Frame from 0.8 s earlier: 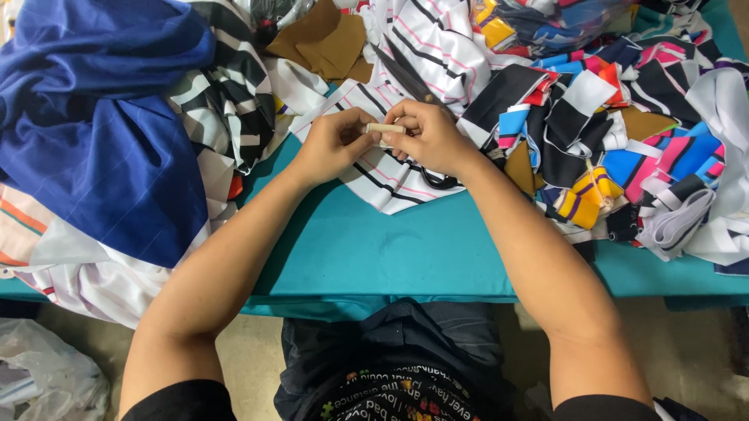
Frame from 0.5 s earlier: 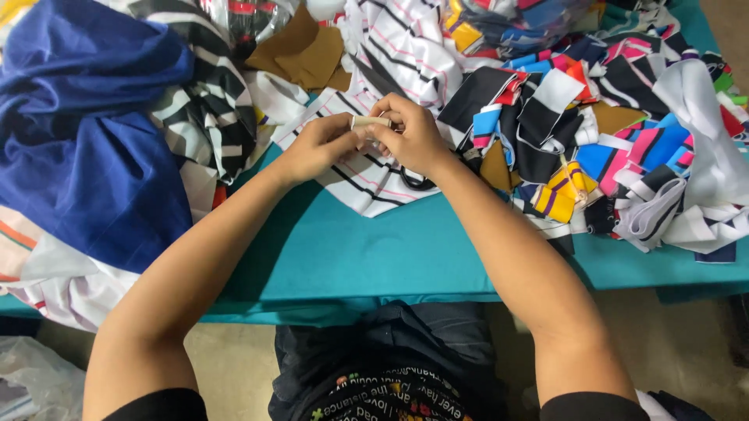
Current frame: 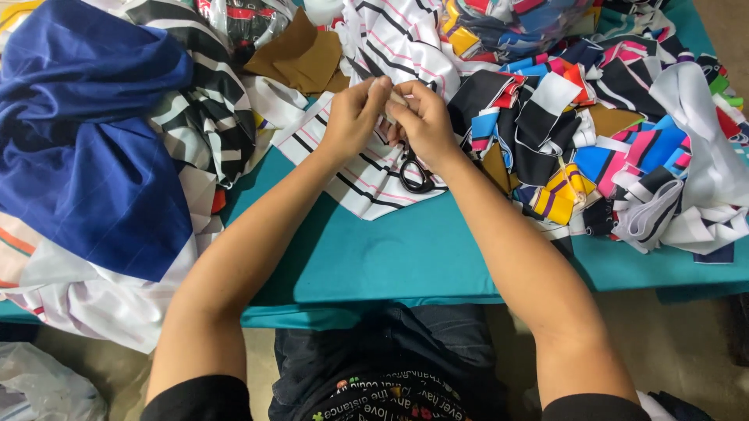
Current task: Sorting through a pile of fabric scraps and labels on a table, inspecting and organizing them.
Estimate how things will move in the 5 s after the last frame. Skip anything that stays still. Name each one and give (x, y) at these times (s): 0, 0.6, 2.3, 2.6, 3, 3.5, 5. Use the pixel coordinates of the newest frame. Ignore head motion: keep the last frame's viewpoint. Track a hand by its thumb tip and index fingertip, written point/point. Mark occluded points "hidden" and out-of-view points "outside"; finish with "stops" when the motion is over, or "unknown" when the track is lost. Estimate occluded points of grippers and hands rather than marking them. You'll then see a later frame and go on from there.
yellow fabric band with purple stripe: (565, 195) (565, 195) (565, 195) (565, 195) (565, 195) (550, 195) (632, 167)
left hand: (385, 80)/(385, 112) (384, 90)/(378, 108) (395, 109)/(397, 107) (410, 128)/(430, 108) (439, 153)/(446, 153) (524, 146)/(543, 125) (548, 155)/(579, 124)

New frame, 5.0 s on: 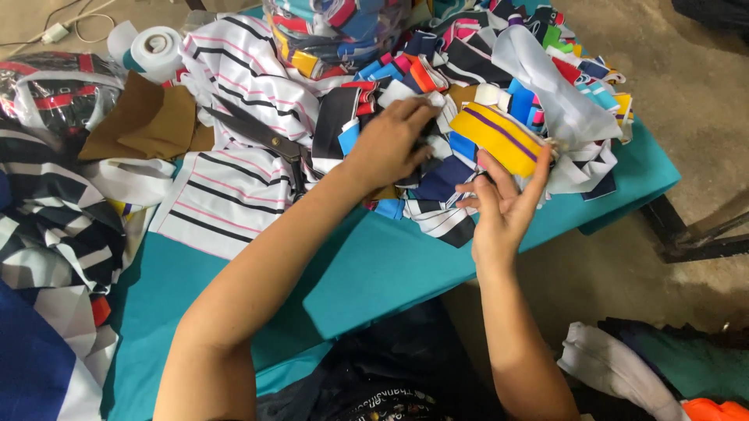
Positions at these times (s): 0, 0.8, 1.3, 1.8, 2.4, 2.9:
navy fabric band with orange-red edge: hidden hidden (432, 137) (331, 151) (270, 227) (240, 233)
left hand: (426, 149)/(440, 113) (398, 113)/(411, 102) (423, 136)/(424, 138) (269, 139)/(284, 136) (193, 180)/(181, 162) (232, 200)/(226, 194)
right hand: (486, 179)/(536, 151) (441, 197)/(440, 197) (441, 198)/(440, 196) (436, 196)/(435, 193) (345, 207)/(331, 178) (251, 185)/(247, 182)

